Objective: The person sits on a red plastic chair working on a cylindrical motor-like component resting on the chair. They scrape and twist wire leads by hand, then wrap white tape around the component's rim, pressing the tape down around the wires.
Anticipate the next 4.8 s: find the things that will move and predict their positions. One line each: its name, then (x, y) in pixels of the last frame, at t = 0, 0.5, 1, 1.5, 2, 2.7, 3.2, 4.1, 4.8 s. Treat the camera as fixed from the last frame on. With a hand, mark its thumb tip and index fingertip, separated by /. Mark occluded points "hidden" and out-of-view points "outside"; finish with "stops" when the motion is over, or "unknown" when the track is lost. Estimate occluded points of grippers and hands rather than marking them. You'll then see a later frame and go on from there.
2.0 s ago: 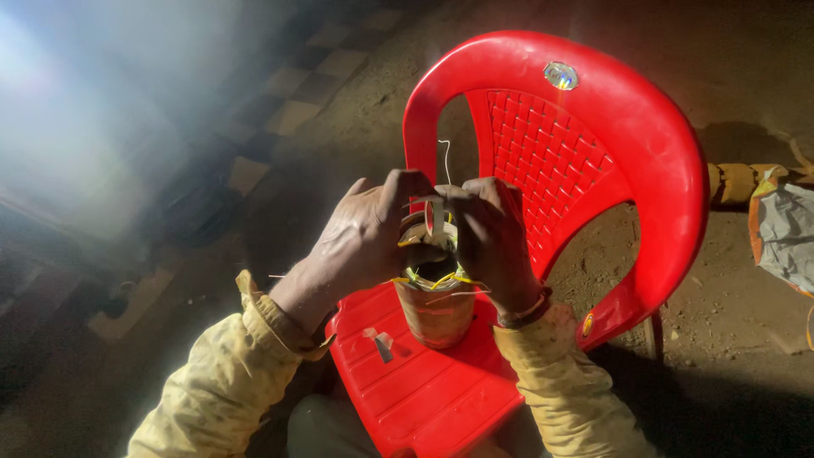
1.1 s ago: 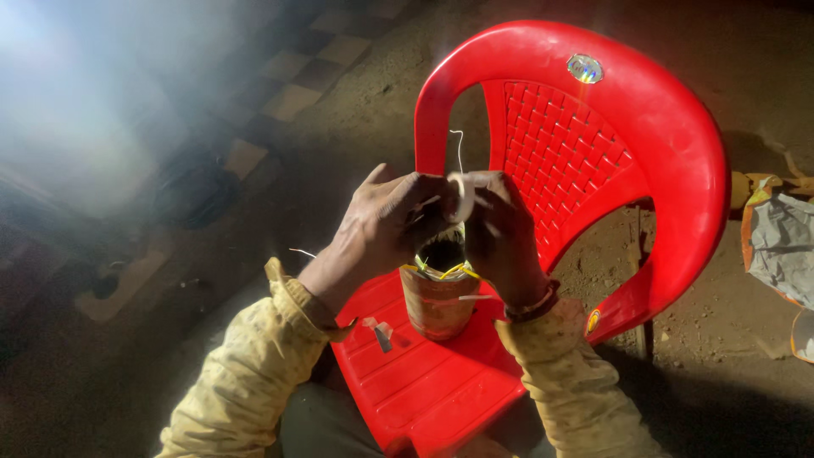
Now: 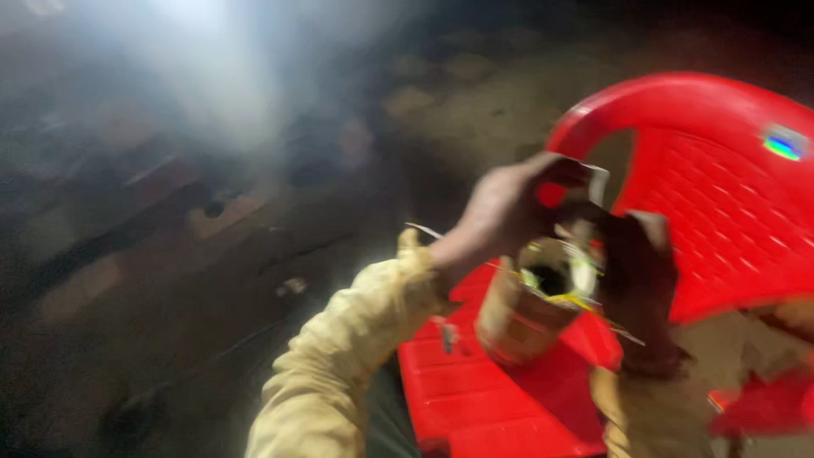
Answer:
white tape roll: (594, 186) (590, 201) (586, 218) (582, 235) (574, 224) (570, 232) (564, 196) (565, 225) (574, 229)
left hand: (574, 214)/(569, 181) (597, 198)/(591, 191) (578, 217)/(602, 193) (578, 248)/(573, 200) (579, 205)/(567, 202) (572, 205)/(567, 196) (574, 213)/(568, 215) (570, 210)/(564, 206) (567, 212)/(567, 198)
right hand: (598, 241)/(590, 216) (558, 225)/(556, 205) unknown

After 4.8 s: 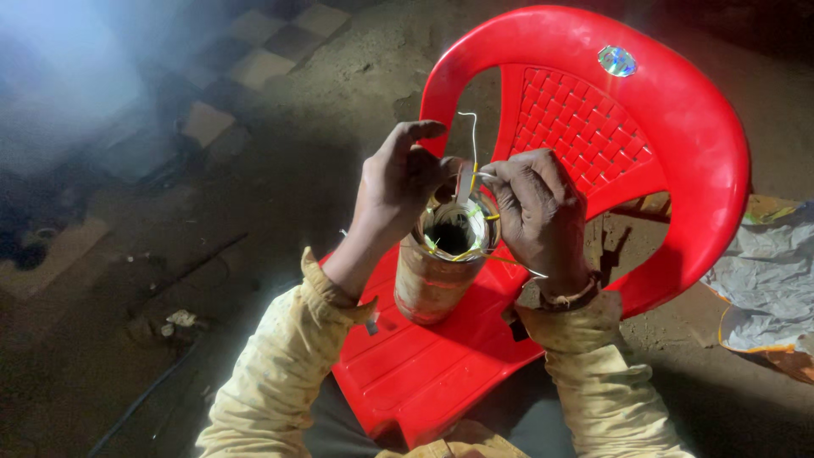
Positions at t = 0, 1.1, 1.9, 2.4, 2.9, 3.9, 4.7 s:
white tape roll: (464, 182) (477, 198) (502, 166) (487, 198) (498, 208) (513, 158) (504, 181)
left hand: (454, 167)/(451, 152) (461, 187)/(473, 176) (473, 197)/(484, 183) (471, 187)/(485, 179) (478, 191)/(493, 174) (483, 198)/(490, 183) (482, 188)/(502, 165)
right hand: (488, 180)/(492, 174) (466, 206)/(481, 189) (478, 192)/(493, 165) (480, 204)/(498, 189) (521, 166)/(520, 168) (495, 158)/(504, 150) (521, 149)/(513, 154)

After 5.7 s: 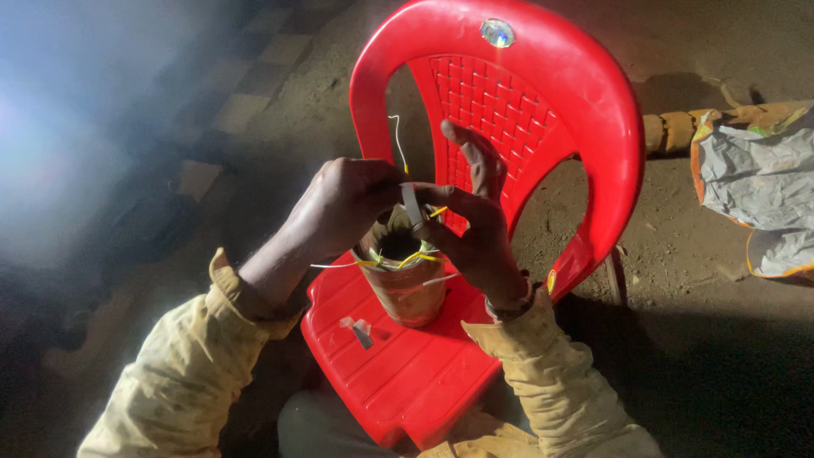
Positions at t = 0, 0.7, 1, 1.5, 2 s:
white tape roll: (412, 205) (421, 201) (432, 173) (420, 203) (431, 192)
left hand: (401, 193)/(400, 189) (402, 198)/(407, 181) (409, 198)/(409, 192) (405, 197)/(412, 180) (418, 206)/(421, 190)
right hand: (416, 212)/(418, 188) (442, 161)/(436, 165) (411, 200)/(419, 166) (442, 178)/(438, 182) (422, 164)/(425, 160)

